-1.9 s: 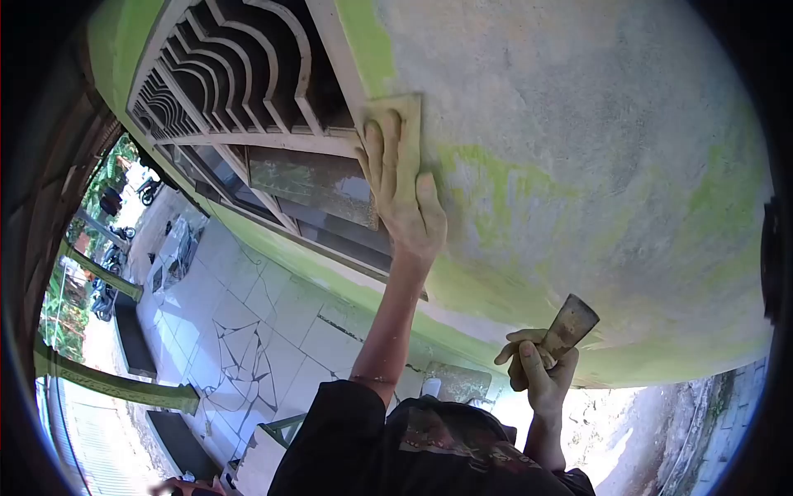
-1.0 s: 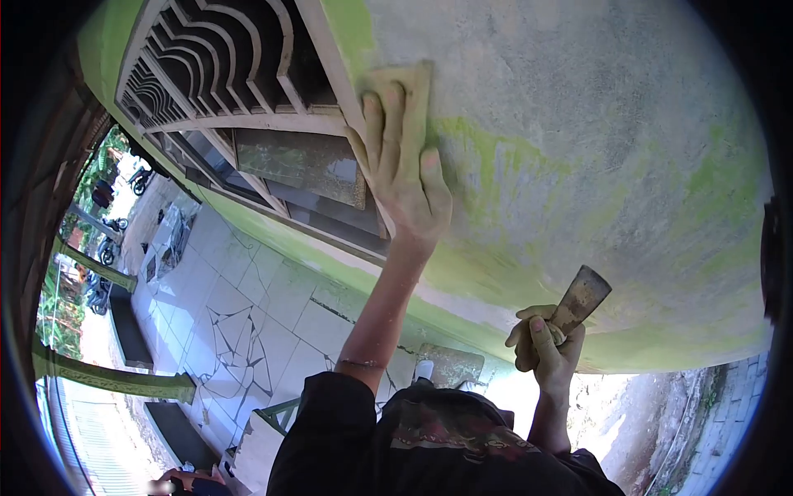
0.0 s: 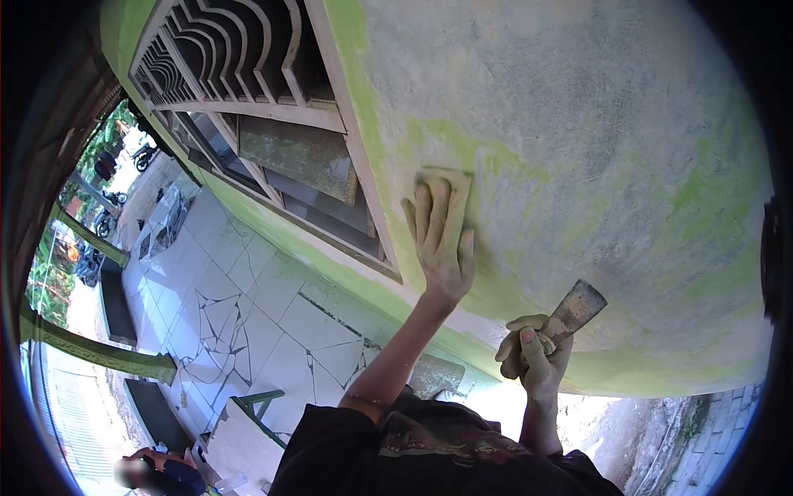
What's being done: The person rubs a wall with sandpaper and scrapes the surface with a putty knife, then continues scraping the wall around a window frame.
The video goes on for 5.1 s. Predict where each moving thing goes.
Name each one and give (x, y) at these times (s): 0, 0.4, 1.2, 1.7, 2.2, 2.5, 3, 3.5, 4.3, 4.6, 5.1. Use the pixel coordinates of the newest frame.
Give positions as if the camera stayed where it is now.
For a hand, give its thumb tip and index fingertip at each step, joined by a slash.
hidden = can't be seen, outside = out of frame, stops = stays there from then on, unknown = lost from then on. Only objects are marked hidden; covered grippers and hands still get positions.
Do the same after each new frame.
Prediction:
folded dusty green sandpaper: (451, 202) (429, 98) (370, 120) (390, 139) (376, 98) (366, 62) (379, 117) (387, 111) outside (404, 192) (424, 208)
metal putty knife: (556, 330) (557, 333) (545, 338) (525, 330) (492, 327) (490, 330) (494, 338) (495, 323) (482, 311) (474, 314) (451, 309)
left hand: (469, 231)/(447, 186) (463, 136)/(432, 82) (389, 149)/(370, 105) (403, 166)/(399, 124) (412, 142)/(379, 83) (383, 99)/(362, 48) (400, 158)/(379, 106) (407, 146)/(382, 96) (398, 39)/outside (415, 211)/(407, 169) (420, 236)/(425, 197)
right hand: (527, 329)/(510, 328) (527, 334)/(509, 332) (518, 337)/(503, 336) (495, 328)/(480, 328) (464, 323)/(449, 321) (458, 327)/(442, 325) (466, 331)/(449, 329) (470, 319)/(455, 318) (464, 311)/(443, 314) (456, 314)/(435, 313) (445, 318)/(421, 300)

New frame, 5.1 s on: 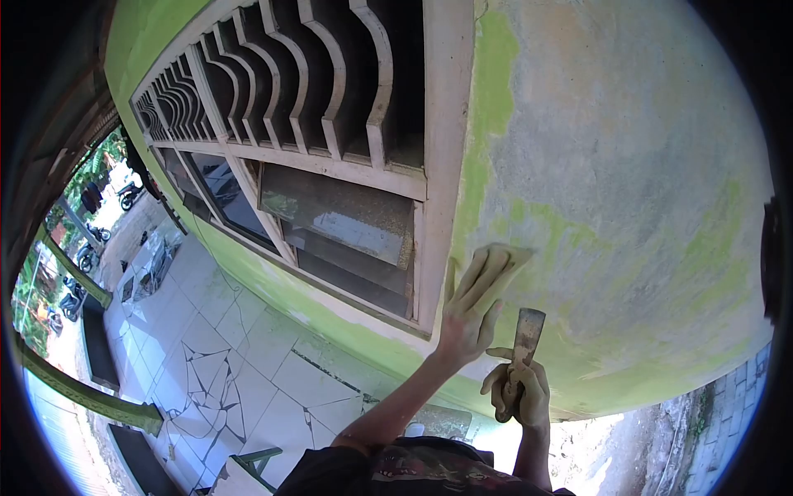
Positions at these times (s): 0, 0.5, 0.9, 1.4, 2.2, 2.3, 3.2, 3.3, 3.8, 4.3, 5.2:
folded dusty green sandpaper: (503, 273) (450, 328) (434, 328) (432, 335) (445, 332) (445, 335) (438, 333) (442, 335) (438, 337) (435, 325) (431, 319)
metal putty knife: (522, 356) (498, 340) (470, 319) (464, 322) (464, 303) (464, 306) (460, 304) (460, 306) (459, 308) (457, 292) (453, 288)
left hand: (498, 297)/(505, 263) (449, 347)/(449, 328) (426, 345)/(440, 327) (444, 347)/(437, 328) (452, 342)/(449, 322) (451, 342)/(449, 323) (445, 339)/(446, 319) (444, 340)/(446, 320) (444, 343)/(445, 324) (444, 336)/(444, 313) (437, 332)/(439, 305)
right hand: (520, 363)/(491, 352) (487, 355)/(485, 319) (465, 334)/(449, 332) (476, 335)/(452, 344) (462, 340)/(448, 339) (452, 343)/(446, 341) (464, 337)/(439, 340) (466, 335)/(439, 336) (453, 344)/(444, 335) (459, 332)/(444, 325) (460, 326)/(431, 324)

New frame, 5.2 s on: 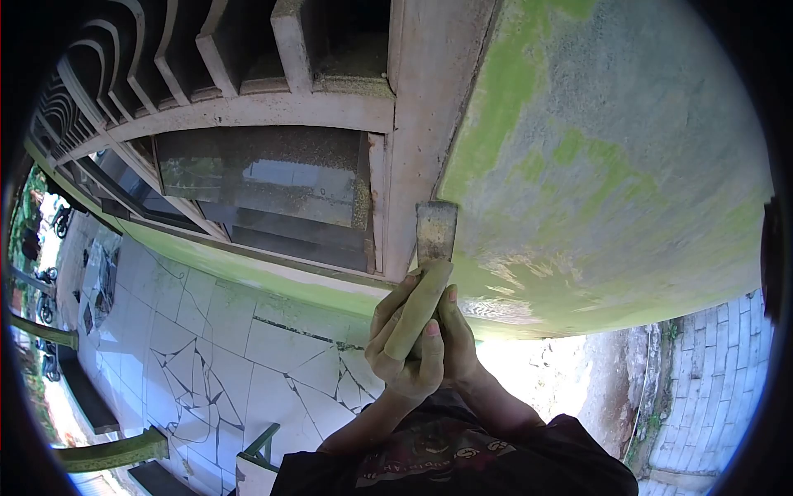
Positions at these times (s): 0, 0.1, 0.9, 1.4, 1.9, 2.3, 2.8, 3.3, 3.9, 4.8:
folded dusty green sandpaper: (419, 309) (423, 321) (414, 311) (414, 305) (422, 310) (423, 307) (422, 308) (424, 315) (444, 292) (446, 291)
metal putty knife: (435, 250) (434, 264) (435, 250) (435, 246) (447, 267) (453, 264) (452, 263) (450, 270) (458, 242) (458, 241)
left hand: (431, 325)/(425, 285) (432, 328)/(427, 295) (425, 327)/(418, 288) (423, 323)/(418, 293) (426, 321)/(418, 290) (431, 321)/(417, 292) (428, 328)/(425, 294) (422, 334)/(425, 306) (451, 321)/(445, 280) (447, 317)/(453, 301)
right hand: (451, 296)/(411, 297) (454, 290)/(413, 291) (454, 298)/(409, 297) (455, 291)/(415, 294) (451, 302)/(425, 321) (456, 301)/(431, 321) (458, 303)/(424, 314) (463, 299)/(434, 318) (475, 307)/(431, 303) (470, 308)/(433, 310)

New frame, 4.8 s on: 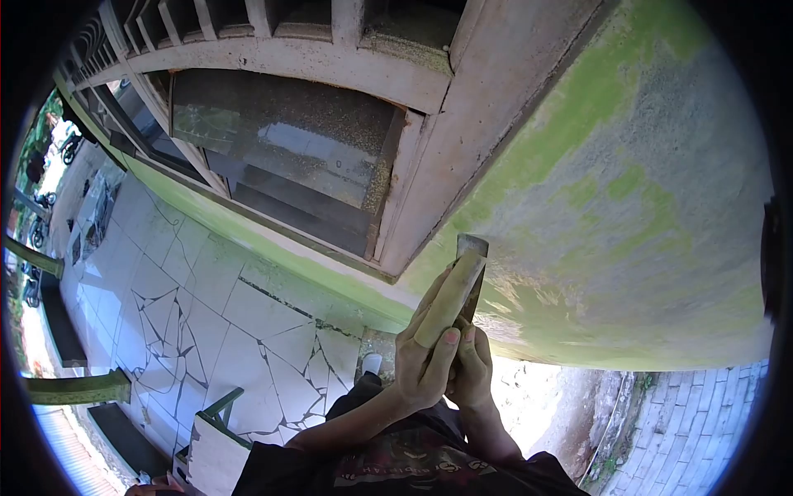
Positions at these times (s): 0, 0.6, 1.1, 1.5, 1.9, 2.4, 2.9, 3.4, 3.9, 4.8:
folded dusty green sandpaper: (450, 299) (437, 281) (440, 291) (445, 299) (454, 301) (457, 301) (451, 297) (450, 298) (447, 296) (458, 298)
metal putty knife: (472, 249) (457, 228) (466, 242) (470, 250) (476, 251) (474, 251) (468, 247) (468, 249) (468, 247) (476, 250)
left hand: (445, 327)/(454, 311) (438, 313)/(448, 308) (439, 323)/(448, 301) (445, 327)/(453, 311) (453, 330)/(461, 314) (457, 330)/(460, 286) (453, 332)/(456, 289) (450, 326)/(455, 279) (445, 337)/(450, 288) (461, 334)/(458, 292)
right hand: (470, 322)/(429, 315) (461, 306)/(428, 298) (455, 325)/(430, 314) (459, 324)/(431, 319) (469, 325)/(441, 316) (458, 321)/(435, 321) (456, 329)/(440, 314) (455, 325)/(431, 313) (457, 332)/(433, 318) (448, 344)/(443, 320)

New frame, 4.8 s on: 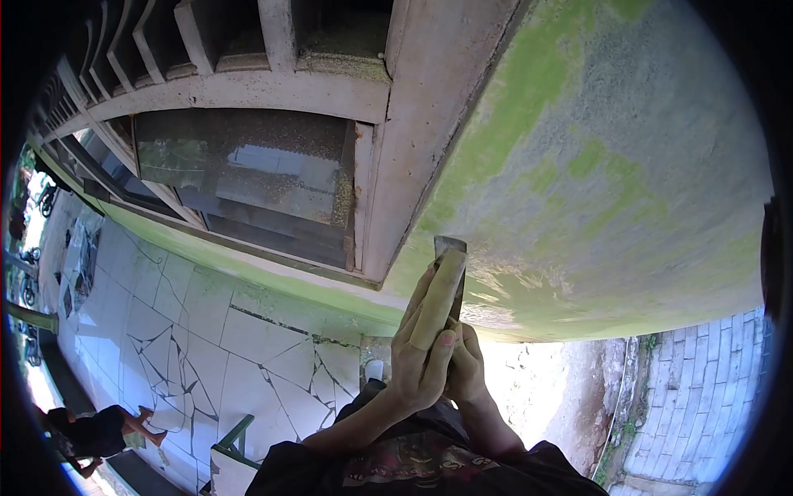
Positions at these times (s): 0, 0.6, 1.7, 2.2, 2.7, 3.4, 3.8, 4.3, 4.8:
folded dusty green sandpaper: (439, 298) (445, 298) (458, 274) (457, 277) (462, 274) (495, 273) (511, 271) (528, 270) (540, 257)
metal putty knife: (450, 247) (452, 244) (457, 207) (461, 208) (471, 194) (501, 183) (512, 190) (528, 171) (537, 153)
left hand: (447, 332)/(438, 291) (455, 330)/(449, 282) (452, 312)/(461, 251) (453, 316)/(460, 253) (459, 315)/(466, 249) (495, 312)/(505, 241) (509, 307)/(522, 239) (522, 319)/(546, 241) (523, 318)/(545, 230)
right hand: (437, 343)/(430, 320) (437, 336)/(425, 317) (412, 329)/(406, 300) (412, 319)/(404, 299) (404, 330)/(406, 303) (423, 326)/(424, 302) (441, 316)/(443, 290) (478, 319)/(439, 291) (443, 336)/(433, 301)

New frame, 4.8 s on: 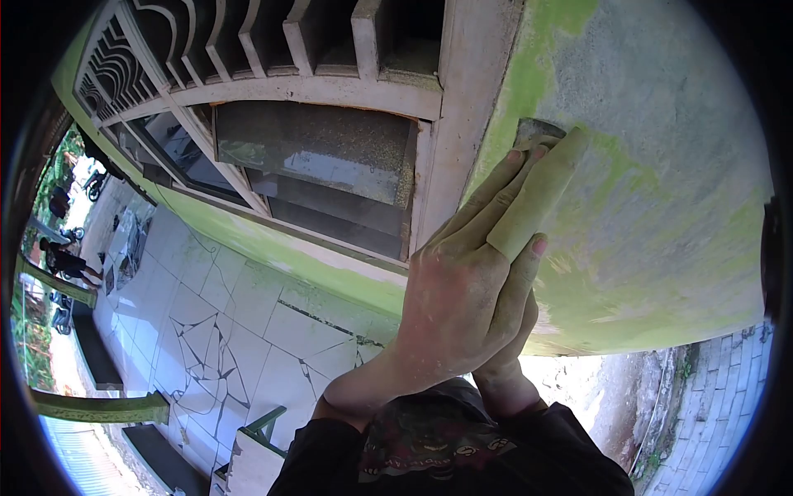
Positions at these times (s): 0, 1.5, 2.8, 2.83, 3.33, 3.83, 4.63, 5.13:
folded dusty green sandpaper: (539, 193) (552, 156) (529, 192) (531, 195) (519, 158) (513, 201) (516, 205) (518, 188)
metal putty knife: (538, 133) (560, 97) (538, 132) (536, 138) (530, 99) (517, 146) (518, 153) (522, 134)
left hand: (532, 239)/(540, 175) (555, 221)/(552, 168) (527, 231)/(527, 176) (526, 231)/(527, 176) (515, 217)/(521, 158) (512, 239)/(513, 187) (515, 243)/(514, 195) (521, 242)/(521, 195)
right hand: (479, 277)/(473, 252) (518, 267)/(501, 237) (519, 265)/(480, 248) (516, 257)/(477, 247) (512, 252)/(466, 243) (506, 252)/(464, 259) (515, 255)/(475, 273) (518, 256)/(473, 271)

